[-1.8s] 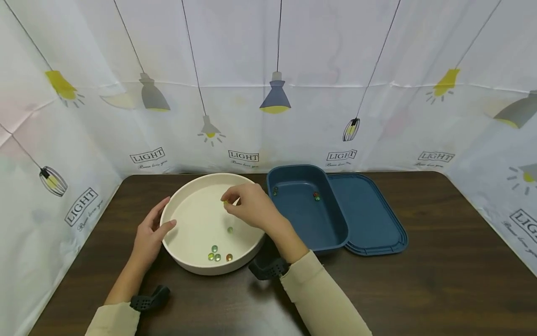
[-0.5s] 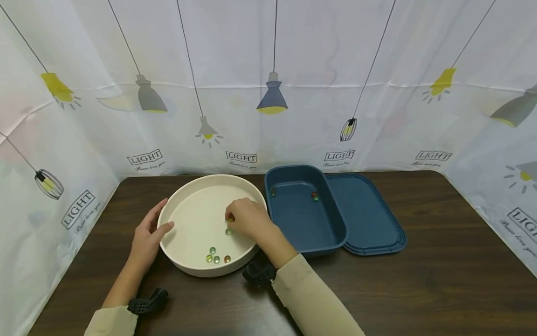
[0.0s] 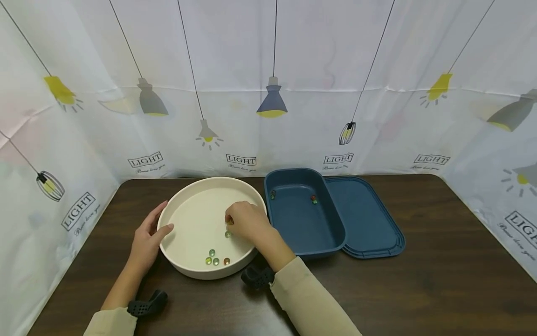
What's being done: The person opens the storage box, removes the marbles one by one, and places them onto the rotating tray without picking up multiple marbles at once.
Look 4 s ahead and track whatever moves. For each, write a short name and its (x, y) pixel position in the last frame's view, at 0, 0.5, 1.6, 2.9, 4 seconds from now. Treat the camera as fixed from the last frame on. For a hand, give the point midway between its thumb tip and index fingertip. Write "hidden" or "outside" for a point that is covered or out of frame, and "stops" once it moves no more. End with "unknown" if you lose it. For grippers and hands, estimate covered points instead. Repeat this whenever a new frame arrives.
right hand: (235, 223) (233, 212) (286, 208) (316, 194) (314, 200)

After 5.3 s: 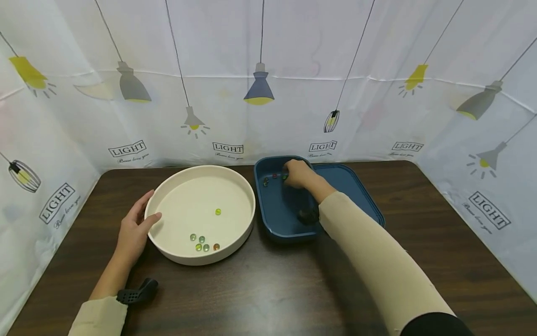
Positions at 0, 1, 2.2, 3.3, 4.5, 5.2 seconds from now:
green glass marble: (284, 176) hidden (202, 210) (198, 239) stops
pale green glass marble: (265, 184) (265, 184) (265, 184) hidden (264, 193) (246, 190)
right hand: (290, 176) (281, 175) (210, 212) (224, 184) (271, 191) (264, 178)

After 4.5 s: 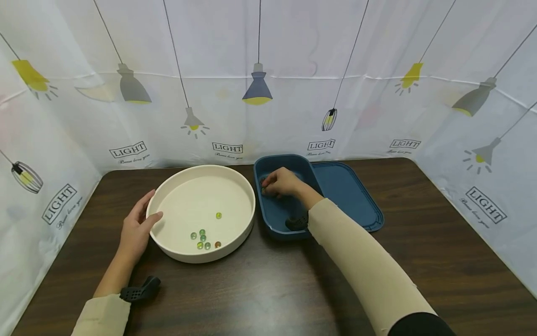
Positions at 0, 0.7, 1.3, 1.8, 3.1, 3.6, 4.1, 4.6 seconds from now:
pale green glass marble: (263, 191) (246, 188) (229, 186) (215, 201) (211, 210) stops
right hand: (270, 190) (263, 177) (236, 186) (224, 202) (246, 171) (264, 176) (267, 181) (268, 185)

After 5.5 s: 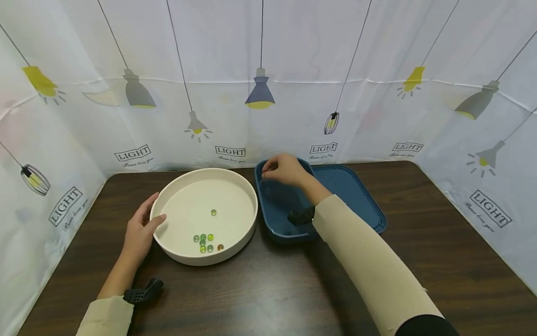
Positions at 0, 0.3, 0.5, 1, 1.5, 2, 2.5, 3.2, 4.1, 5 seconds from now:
dark-tinted glass marble: (265, 182) (265, 182) (265, 182) (265, 182) (265, 182) hidden hidden (265, 185) hidden (217, 197)
right hand: (269, 176) (256, 175) (243, 181) (231, 199) (230, 204) (242, 176) (268, 171) (270, 183) (268, 166) (225, 199)

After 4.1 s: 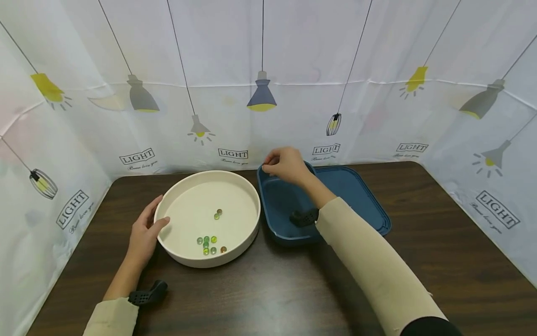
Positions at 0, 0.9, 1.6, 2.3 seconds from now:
dark-tinted glass marble: hidden (220, 199) (220, 216) (220, 216)
right hand: (270, 168) (227, 201) (230, 216) (229, 217)

